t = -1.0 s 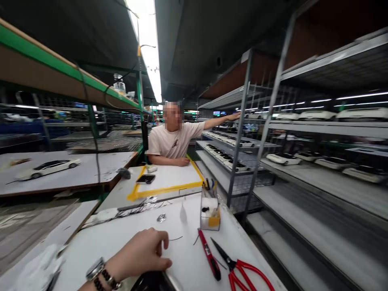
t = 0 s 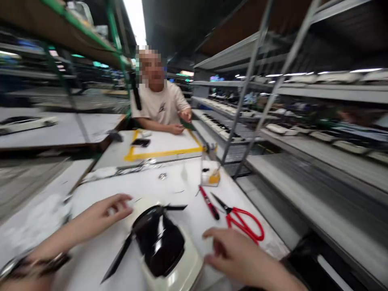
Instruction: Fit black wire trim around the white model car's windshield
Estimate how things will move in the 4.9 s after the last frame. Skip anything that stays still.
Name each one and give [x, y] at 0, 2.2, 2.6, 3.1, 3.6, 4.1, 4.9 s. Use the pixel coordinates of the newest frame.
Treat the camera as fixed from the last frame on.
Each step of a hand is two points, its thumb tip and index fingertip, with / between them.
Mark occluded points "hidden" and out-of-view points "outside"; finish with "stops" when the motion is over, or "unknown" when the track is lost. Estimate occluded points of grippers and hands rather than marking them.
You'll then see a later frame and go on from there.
white model car with black roof and open doors: [164, 245] [168, 225] [165, 227] [163, 227] [164, 226] [168, 228] [168, 225]
metal tweezers: [67, 215] [67, 215] [67, 215] [67, 215] [67, 215] [85, 220] [119, 229]
left hand: [132, 209]/[130, 203] [130, 270]/[132, 224] [130, 275]/[128, 229] [129, 271]/[130, 226] [129, 274]/[131, 227] [80, 225]/[64, 229] [123, 232]/[107, 222]

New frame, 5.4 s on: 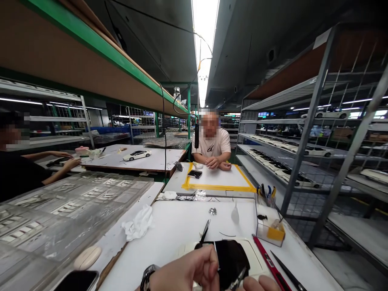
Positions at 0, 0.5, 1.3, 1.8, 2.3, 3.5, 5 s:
metal tweezers: [237, 280] outside outside outside outside [221, 208] hidden
left hand: outside/[208, 275] [189, 237]/[186, 230] [191, 237]/[187, 234] [224, 278]/[232, 274] outside outside outside

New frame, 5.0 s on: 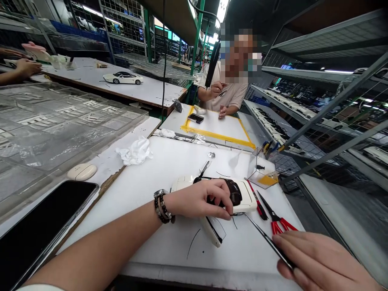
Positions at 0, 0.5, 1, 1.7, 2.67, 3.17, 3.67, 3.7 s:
metal tweezers: hidden [266, 253] [263, 251] [264, 253] [285, 259] [281, 255] [309, 243] [311, 242]
thin black wire trim: [235, 215] [234, 218] [234, 219] [235, 222] [235, 215] [234, 215] [240, 197] [241, 197]
left hand: [231, 221]/[232, 218] [234, 224]/[231, 223] [234, 224]/[230, 223] [231, 227]/[232, 225] [231, 221]/[233, 219] [231, 219]/[234, 213] [227, 205]/[234, 197] [227, 204]/[234, 197]

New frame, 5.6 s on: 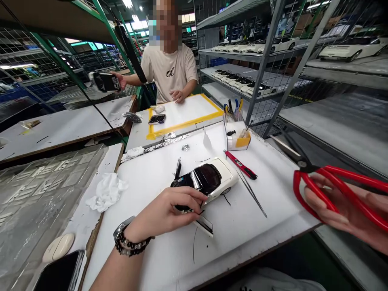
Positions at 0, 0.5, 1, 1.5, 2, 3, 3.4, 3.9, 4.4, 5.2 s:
white model car with black roof and open doors: [205, 183] [204, 183] [205, 183] [205, 183] [203, 184] [192, 195] [184, 203] [182, 202] [177, 207] [178, 205]
red-handled scissors: hidden [275, 231] [270, 233] [270, 236] [306, 203] [265, 197] stops
small translucent glue bottle: [207, 141] [207, 141] [207, 141] [207, 141] [207, 141] [205, 137] [254, 156] [221, 198] [221, 199] [218, 202]
thin black wire trim: [203, 207] [201, 207] [202, 208] [203, 210] [204, 216] [194, 252] stops
left hand: [198, 216]/[200, 219] [199, 217]/[202, 220] [199, 217]/[202, 220] [199, 217]/[201, 219] [200, 228]/[202, 230] [199, 232]/[194, 237] [190, 187]/[183, 220] [190, 183]/[178, 219] [190, 190]/[175, 223] [190, 187]/[175, 221]

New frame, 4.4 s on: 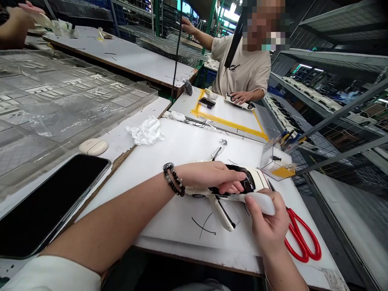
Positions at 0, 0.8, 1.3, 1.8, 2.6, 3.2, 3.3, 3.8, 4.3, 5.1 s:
white model car with black roof and open doors: [232, 182] [232, 181] [231, 181] [236, 181] [243, 181] [247, 183] stops
metal tweezers: [269, 217] [269, 217] [269, 217] [269, 217] [269, 217] [293, 231] [316, 238] [273, 218] [265, 214] [265, 217]
small translucent glue bottle: [262, 203] [262, 204] [315, 177] [250, 145] [258, 146] stops
right hand: [246, 199]/[255, 205] [247, 200]/[255, 206] [307, 176]/[315, 178] [243, 150]/[248, 145] [289, 180]/[283, 181] [288, 229]/[284, 229] [296, 230]/[299, 232] [268, 210]/[267, 219] [264, 205]/[262, 216] [259, 206]/[258, 216]

